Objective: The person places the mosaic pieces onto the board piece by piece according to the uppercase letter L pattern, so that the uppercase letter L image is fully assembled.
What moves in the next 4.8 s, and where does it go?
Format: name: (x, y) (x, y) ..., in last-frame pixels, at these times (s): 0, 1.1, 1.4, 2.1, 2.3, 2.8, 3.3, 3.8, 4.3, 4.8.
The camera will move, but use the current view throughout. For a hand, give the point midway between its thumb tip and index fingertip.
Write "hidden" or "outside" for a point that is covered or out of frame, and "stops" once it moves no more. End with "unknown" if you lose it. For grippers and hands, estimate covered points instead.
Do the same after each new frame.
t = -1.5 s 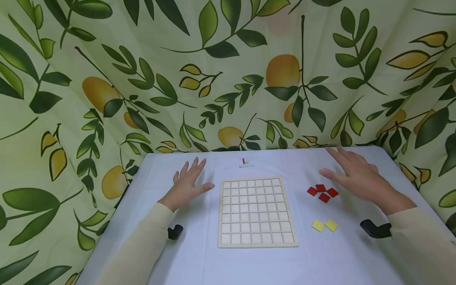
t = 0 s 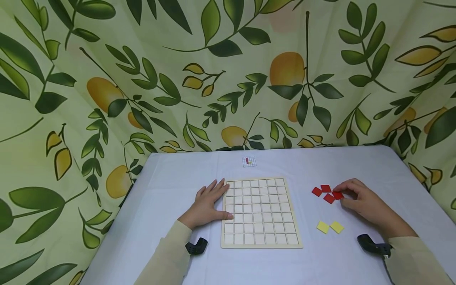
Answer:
red square tile: (338, 194) (317, 189) (295, 194) (260, 189) (253, 188) (246, 191) stops
right hand: (341, 198) (319, 189) (298, 194) (262, 189) (256, 189) (251, 190) (250, 192) (248, 183) (270, 168) (313, 161)

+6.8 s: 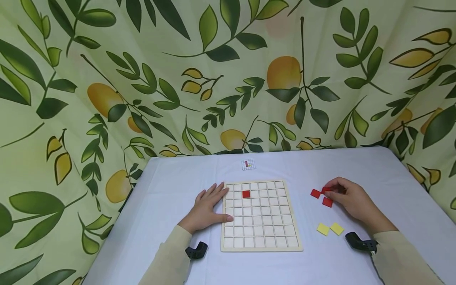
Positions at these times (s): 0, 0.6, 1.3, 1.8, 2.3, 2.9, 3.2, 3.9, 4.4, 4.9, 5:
red square tile: (326, 190) (323, 186) (305, 193) (273, 206) (253, 201) (247, 202) stops
right hand: (330, 192) (327, 187) (308, 193) (275, 207) (255, 201) (251, 201) (250, 204) (254, 189) (284, 174) (319, 168) (324, 167)

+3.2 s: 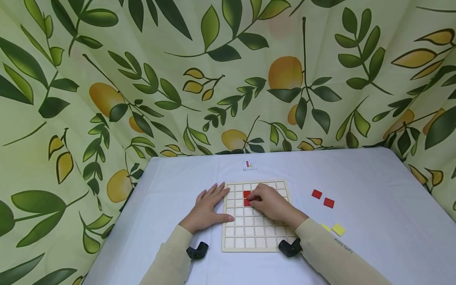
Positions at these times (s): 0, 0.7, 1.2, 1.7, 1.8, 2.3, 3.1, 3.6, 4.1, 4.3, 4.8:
red square tile: (317, 194) (317, 194) (317, 194) (317, 194) (317, 194) (317, 194) (317, 195) (317, 193) (314, 188) (310, 189) (298, 195)
right hand: (251, 204) (256, 189) (285, 174) (320, 168) (325, 167) (330, 172) (319, 198) (320, 197) (317, 190) (313, 190) (302, 196)

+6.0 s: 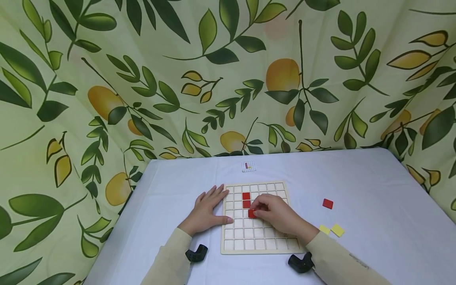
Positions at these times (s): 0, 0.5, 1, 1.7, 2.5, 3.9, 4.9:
right hand: (255, 214) (251, 213) (249, 216) (257, 199) (308, 179) (327, 202) (325, 204)

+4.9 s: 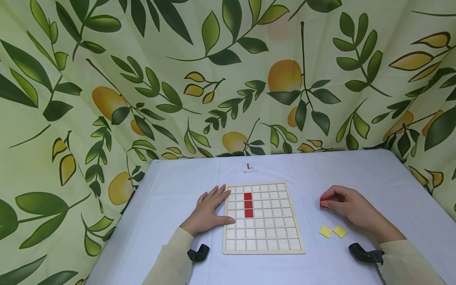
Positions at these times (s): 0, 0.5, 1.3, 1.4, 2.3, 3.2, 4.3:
red square tile: (324, 203) (316, 203) (303, 205) (300, 206) (268, 225) (250, 222) (250, 223)
right hand: (327, 205) (320, 202) (307, 203) (304, 206) (270, 226) (253, 224) (262, 203)

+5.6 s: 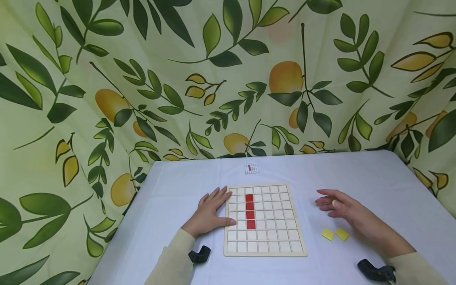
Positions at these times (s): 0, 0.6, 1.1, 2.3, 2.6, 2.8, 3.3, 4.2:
yellow square tile: (328, 234) (328, 234) (324, 231) (304, 222) (289, 224) (279, 225) (262, 224) (260, 225)
right hand: (327, 198) (328, 232) (328, 234) (306, 221) (291, 225) (281, 225) (267, 224) (262, 228)

